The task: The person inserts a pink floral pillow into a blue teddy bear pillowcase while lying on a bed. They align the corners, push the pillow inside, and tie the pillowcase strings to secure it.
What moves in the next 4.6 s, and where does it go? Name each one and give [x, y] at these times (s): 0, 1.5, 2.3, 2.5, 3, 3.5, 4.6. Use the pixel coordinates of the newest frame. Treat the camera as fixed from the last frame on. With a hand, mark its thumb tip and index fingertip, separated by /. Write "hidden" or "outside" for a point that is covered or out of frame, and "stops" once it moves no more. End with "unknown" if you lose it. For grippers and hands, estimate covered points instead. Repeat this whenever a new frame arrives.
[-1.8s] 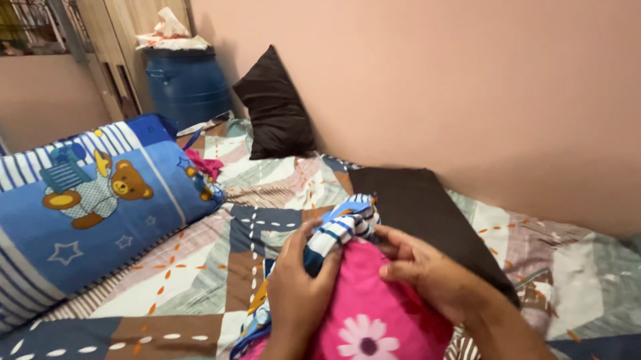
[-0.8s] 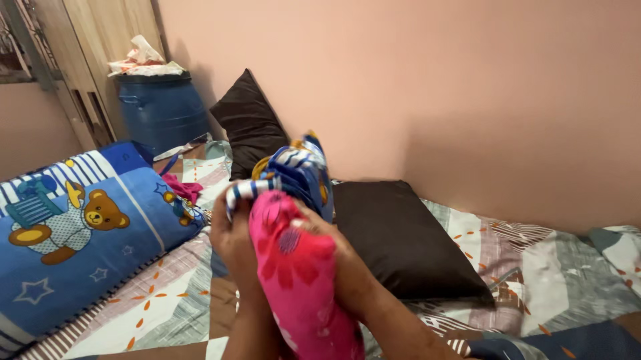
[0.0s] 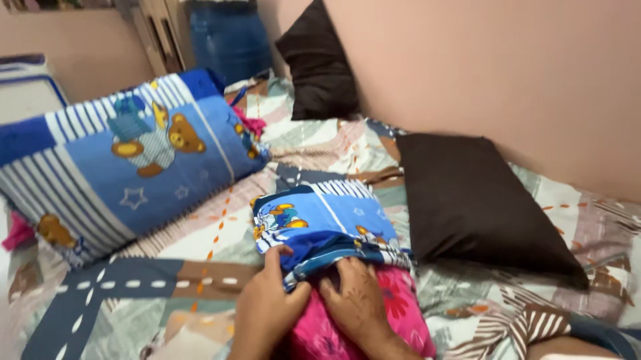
pink floral pillow: [386, 305] [359, 346] [377, 344] [383, 336] [427, 292] [400, 281] [332, 337]
blue teddy bear pillowcase: [325, 225] [326, 240] [319, 245] [321, 243] [383, 185] [332, 188] [335, 250]
left hand: [304, 277]/[287, 251] [353, 298]/[354, 288] [361, 290]/[361, 274] [361, 291]/[366, 260] [377, 209]/[369, 189] [343, 220]/[339, 200] [287, 319]/[292, 290]
right hand: [321, 281]/[331, 261] [390, 294]/[385, 264] [400, 276]/[385, 283] [400, 271]/[384, 273] [408, 223]/[405, 194] [401, 279]/[384, 218] outside/[337, 289]

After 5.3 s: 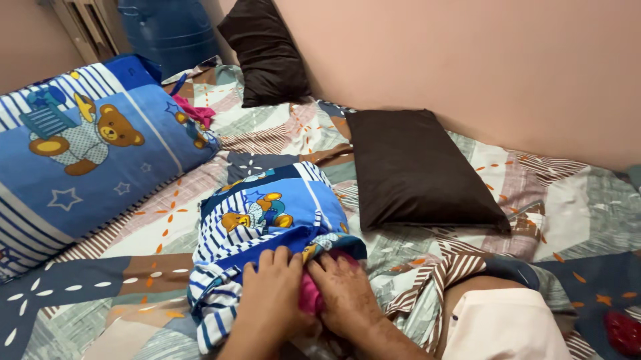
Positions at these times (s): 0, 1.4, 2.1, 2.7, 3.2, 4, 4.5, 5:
pink floral pillow: [309, 293] [359, 230] [385, 234] [404, 231] [450, 202] [402, 272] hidden hidden
blue teddy bear pillowcase: [268, 225] [282, 221] [296, 217] [300, 225] [323, 219] [316, 222] [340, 209] [338, 214]
left hand: [308, 317]/[298, 256] [355, 223]/[318, 204] [380, 213]/[359, 181] [414, 274]/[403, 199] [433, 241]/[442, 214] [386, 205]/[374, 207] [450, 181]/[454, 163] [443, 204]/[437, 183]
right hand: [319, 300]/[307, 260] [395, 215]/[377, 214] [424, 213]/[437, 197] [412, 226]/[418, 214] [494, 196]/[499, 169] [440, 251]/[444, 213] [441, 221]/[436, 206] [452, 207]/[445, 209]

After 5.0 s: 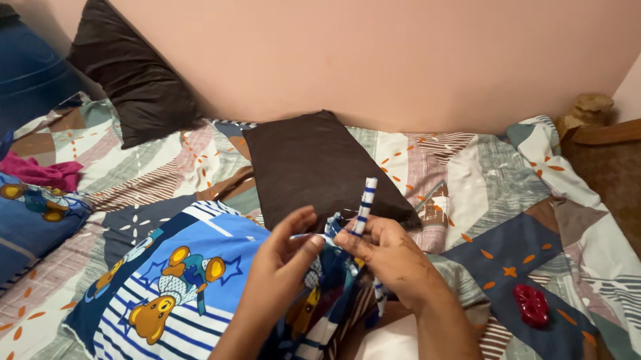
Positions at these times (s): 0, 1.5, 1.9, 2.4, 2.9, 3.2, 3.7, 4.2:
blue teddy bear pillowcase: [190, 290] [198, 270] [197, 273] [203, 278] [192, 277] [202, 278] [195, 279] [206, 282]
left hand: [324, 240]/[318, 210] [342, 243]/[355, 223] [328, 250]/[344, 190] [280, 263]/[280, 258] [339, 242]/[333, 220] [346, 252]/[342, 242] [334, 221]/[338, 215] [358, 296]/[357, 254]
right hand: [338, 236]/[335, 237] [355, 224]/[351, 230] [332, 256]/[341, 233] [340, 235]/[351, 258] [343, 242]/[345, 238] [351, 234]/[359, 232] [365, 214]/[358, 200] [341, 237]/[336, 218]

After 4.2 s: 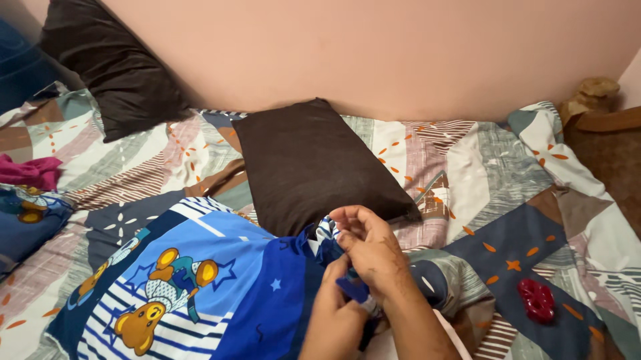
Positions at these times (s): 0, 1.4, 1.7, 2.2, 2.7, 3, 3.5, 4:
blue teddy bear pillowcase: [195, 290] [177, 282] [197, 263] [181, 259] [179, 267] [177, 274] [174, 273] [173, 278]
left hand: [358, 299]/[356, 255] [305, 229]/[304, 224] [283, 237]/[284, 229] [266, 227]/[261, 218] [268, 223]/[266, 211] [274, 218]/[270, 209] [269, 231]/[275, 250] [277, 246]/[278, 249]
right hand: [339, 237]/[333, 218] [321, 227]/[308, 223] [290, 225]/[283, 225] [276, 233]/[274, 230] [279, 232]/[283, 222] [275, 235]/[268, 230] [277, 238]/[272, 233] [286, 247]/[283, 233]

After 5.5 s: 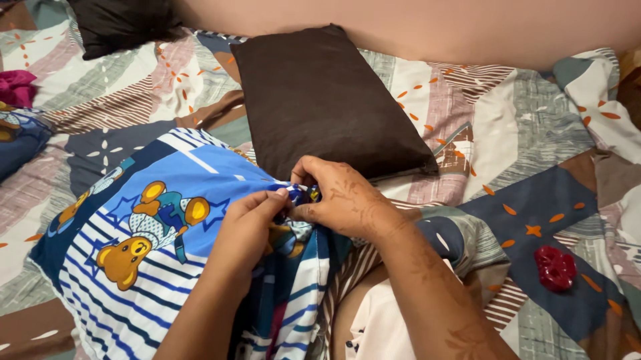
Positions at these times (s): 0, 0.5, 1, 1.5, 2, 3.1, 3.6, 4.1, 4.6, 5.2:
pink floral pillow: [277, 322] [277, 314] [279, 314] [281, 315] [269, 310] hidden hidden hidden hidden hidden
blue teddy bear pillowcase: [175, 235] [167, 240] [169, 244] [172, 240] [160, 238] [146, 228] stops
left hand: [282, 191]/[294, 207] [280, 194]/[288, 208] [285, 197]/[296, 212] [270, 187]/[284, 209] [239, 196]/[251, 220] [305, 211]/[293, 207] [302, 238]/[278, 227] [306, 220]/[275, 233] [295, 224]/[281, 230] [239, 180]/[267, 217]
right hand: [292, 212]/[298, 183] [313, 207]/[301, 203] [302, 204]/[283, 191] [319, 138]/[313, 149] [324, 145]/[320, 169] [301, 191]/[302, 196] [307, 187]/[304, 189] [303, 184]/[305, 187] [302, 177]/[302, 186] [328, 152]/[313, 154]

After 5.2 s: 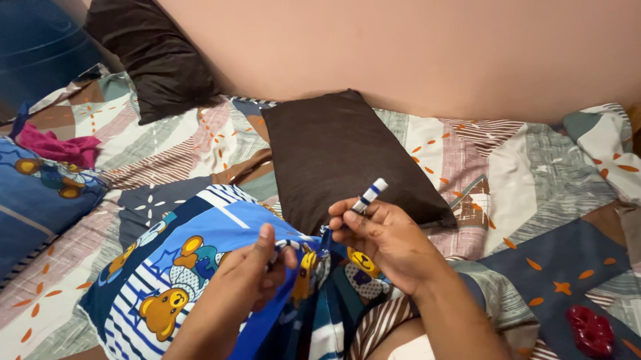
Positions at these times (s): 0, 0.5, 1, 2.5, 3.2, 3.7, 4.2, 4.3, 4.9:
blue teddy bear pillowcase: [195, 280] [197, 282] [208, 277] [196, 276] [195, 279] [194, 277] [192, 278] [192, 280] [188, 282]
left hand: [270, 235]/[293, 268] [283, 235]/[300, 245] [311, 246]/[311, 225] [327, 259]/[330, 242] [300, 263]/[292, 273] [307, 267]/[297, 263] [292, 252]/[305, 263] [290, 262]/[304, 267] [252, 292]/[252, 271]
right hand: [347, 210]/[334, 211] [350, 202]/[355, 198] [338, 214]/[339, 212] [324, 247]/[313, 251] [316, 273]/[317, 242] [319, 265]/[308, 257] [310, 273]/[307, 238] [306, 272]/[300, 254] [316, 245]/[306, 241]

